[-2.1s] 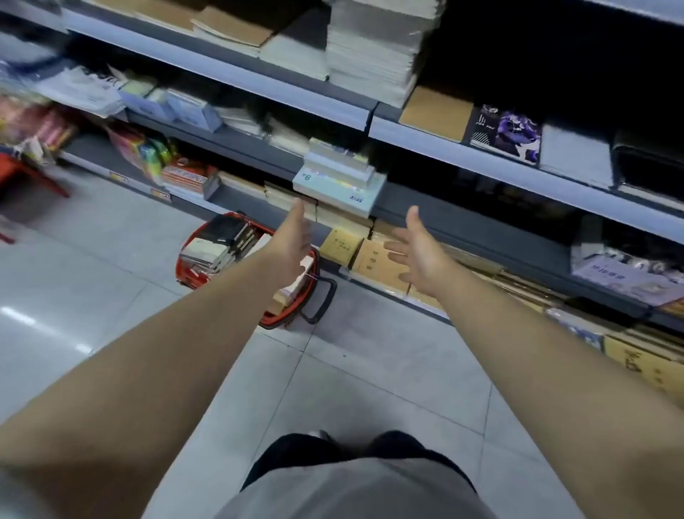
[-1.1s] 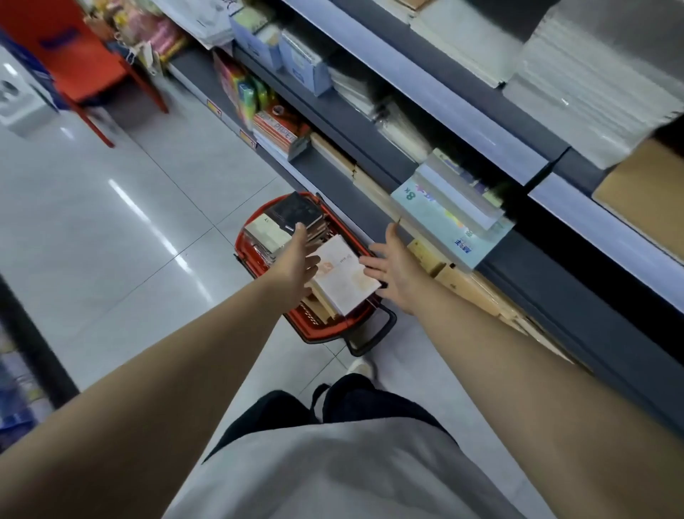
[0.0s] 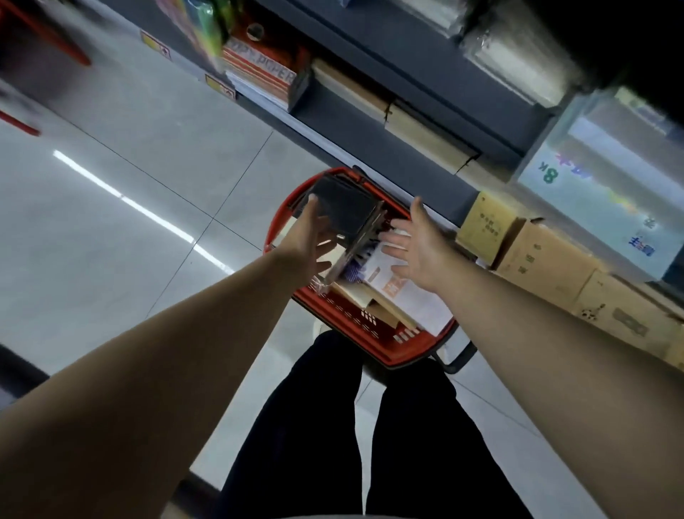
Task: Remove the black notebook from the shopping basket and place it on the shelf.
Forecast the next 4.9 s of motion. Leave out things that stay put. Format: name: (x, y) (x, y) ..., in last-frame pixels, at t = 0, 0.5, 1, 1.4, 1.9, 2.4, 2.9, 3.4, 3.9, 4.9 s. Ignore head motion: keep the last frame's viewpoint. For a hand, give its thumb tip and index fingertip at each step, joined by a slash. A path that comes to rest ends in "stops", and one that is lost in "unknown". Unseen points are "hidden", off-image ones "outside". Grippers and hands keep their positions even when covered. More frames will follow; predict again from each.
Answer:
black A5 notebook with cream band: (331, 223) (331, 229) (330, 228) (334, 231) (364, 234) (449, 252) (619, 365) outside outside outside
left hand: (316, 195)/(341, 219) (312, 194)/(312, 203) (308, 210)/(302, 210) (309, 224)/(310, 228) (331, 237)/(328, 226) (422, 261)/(416, 241) (610, 405)/(617, 378) outside unknown
right hand: (417, 196)/(388, 222) (374, 210)/(357, 233) (356, 216)/(354, 241) (365, 224)/(350, 238) (388, 252)/(388, 244) (483, 296)/(490, 277) outside outside unknown

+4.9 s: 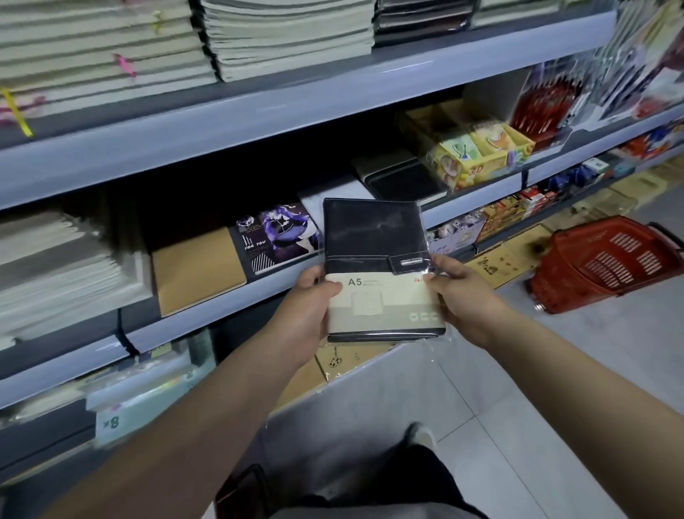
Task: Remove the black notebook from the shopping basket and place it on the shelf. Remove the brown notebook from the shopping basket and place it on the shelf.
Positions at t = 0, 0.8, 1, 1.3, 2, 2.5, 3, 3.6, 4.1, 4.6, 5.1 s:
black A5 notebook with cream band: (379, 268) (402, 209) (401, 206) (397, 206) (396, 204) (396, 196) (389, 179) (387, 179) (399, 172) stops
left hand: (336, 288)/(341, 266) (389, 208)/(387, 195) (393, 205)/(390, 193) (395, 209)/(400, 195) (424, 230)/(394, 204) (421, 222)/(393, 202) (414, 222)/(393, 194) (407, 220)/(387, 200) (390, 182)/(369, 187) (228, 298)/(237, 286) (54, 499)/(78, 462)
right hand: (428, 278)/(415, 259) (451, 192)/(441, 180) (449, 189)/(440, 179) (441, 189)/(435, 183) (438, 216)/(438, 187) (447, 220)/(440, 206) (434, 190)/(424, 180) (431, 190)/(424, 182) (425, 158)/(403, 158) (299, 235)/(273, 244) (122, 409)/(110, 415)

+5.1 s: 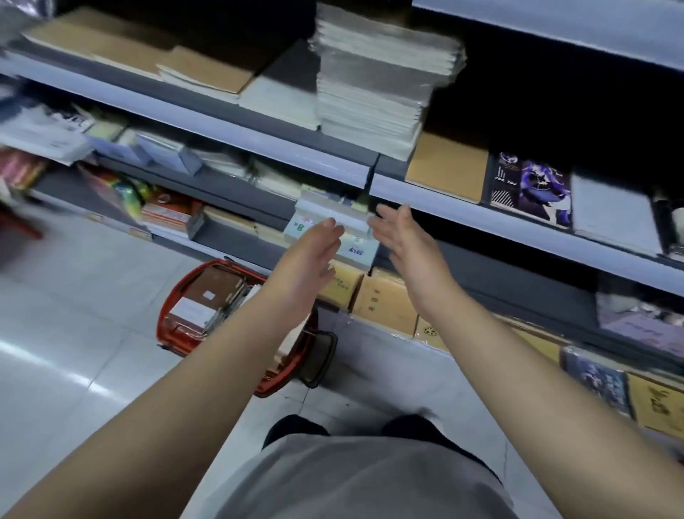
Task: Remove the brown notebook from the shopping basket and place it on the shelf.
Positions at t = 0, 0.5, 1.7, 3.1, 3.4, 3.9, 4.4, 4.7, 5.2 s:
left hand: (340, 221)/(336, 218) (257, 246)/(271, 247) (263, 345)/(281, 345) (307, 377)/(311, 384) (331, 390)/(335, 395) (375, 425)/(372, 429) (411, 433)/(412, 444) (412, 430)/(411, 438) (414, 428)/(418, 436)
right hand: (402, 204)/(375, 205) (308, 228)/(293, 241) (293, 348)/(297, 346) (328, 366)/(323, 364) (353, 382)/(347, 378) (406, 417)/(401, 412) (435, 426)/(429, 423) (435, 421)/(426, 419) (438, 432)/(426, 422)

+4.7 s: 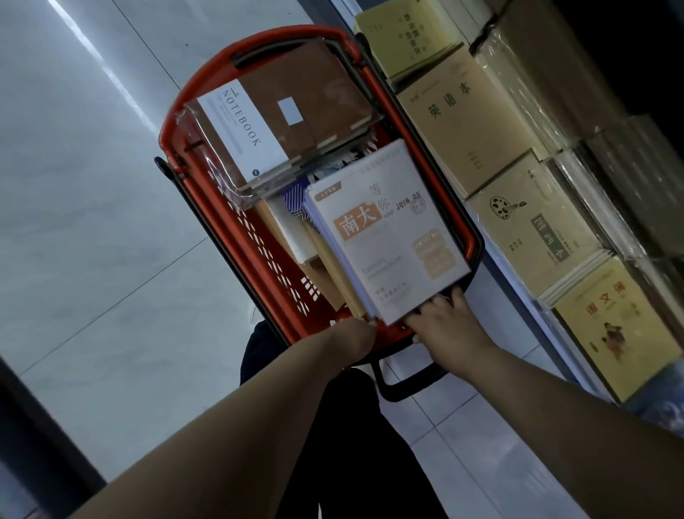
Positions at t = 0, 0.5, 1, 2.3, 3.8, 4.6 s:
left hand: (369, 314)/(361, 321) (373, 314)/(372, 327) (309, 201)/(332, 214) (249, 81)/(250, 91) unknown
right hand: (415, 326)/(403, 313) (408, 344)/(401, 317) (332, 233)/(326, 237) (350, 89)/(334, 115) unknown

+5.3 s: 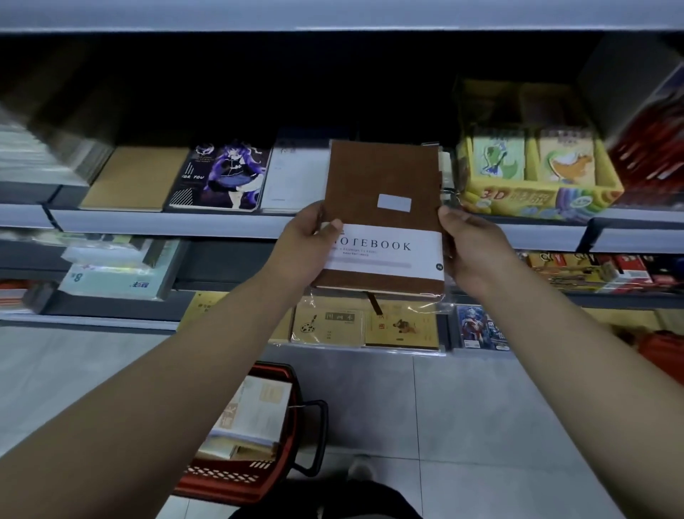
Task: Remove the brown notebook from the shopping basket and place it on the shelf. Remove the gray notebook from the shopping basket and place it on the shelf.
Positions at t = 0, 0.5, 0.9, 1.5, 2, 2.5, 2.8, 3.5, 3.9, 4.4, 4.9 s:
brown notebook with white band: (383, 218) (398, 200) (400, 192) (401, 153) (402, 149) (401, 152) (399, 154) (399, 154) (399, 154) hidden hidden
left hand: (334, 220)/(346, 205) (360, 214)/(366, 194) (358, 206)/(351, 191) (361, 211)/(377, 183) (364, 215)/(376, 181) (369, 205)/(356, 182) (361, 196)/(348, 182) (202, 222)/(219, 209) (99, 257)/(126, 242) (87, 301)/(112, 299) (134, 350)/(144, 351)
right hand: (436, 210)/(426, 210) (421, 232)/(429, 207) (409, 263)/(414, 230) (420, 182)/(425, 167) (417, 181)/(425, 171) (403, 207)/(418, 166) (416, 182)/(425, 154) (275, 214)/(261, 210) (174, 251)/(184, 248) (144, 291)/(144, 299) (174, 341)/(175, 353)

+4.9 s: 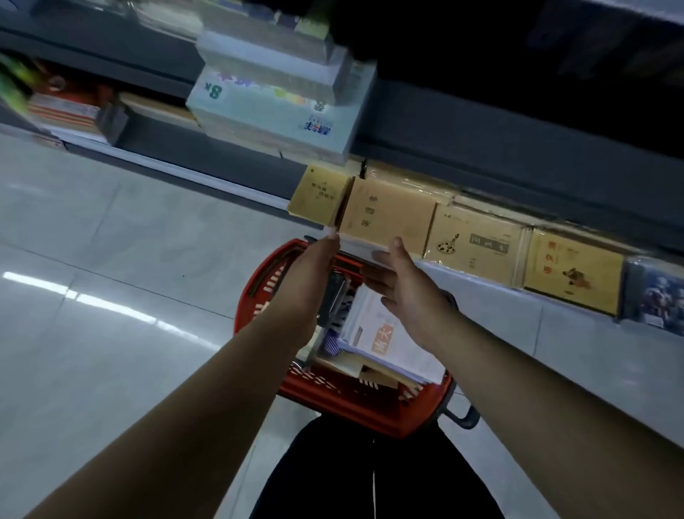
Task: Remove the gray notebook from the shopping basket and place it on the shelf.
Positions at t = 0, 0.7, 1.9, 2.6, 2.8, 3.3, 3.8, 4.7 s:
black A5 notebook with cream band: (325, 314) (325, 314) (301, 313) (318, 293) (326, 289) (363, 296) (451, 311) outside
left hand: (338, 236)/(355, 242) (319, 284)/(330, 284) (285, 295)/(287, 288) (289, 278)/(296, 256) (294, 275)/(301, 253) (334, 282)/(337, 255) (410, 283)/(421, 243) outside
right hand: (392, 237)/(365, 252) (354, 281)/(334, 296) (328, 291)/(330, 304) (369, 268)/(352, 274) (369, 278)/(360, 265) (397, 297)/(404, 256) (489, 322)/(510, 273) outside

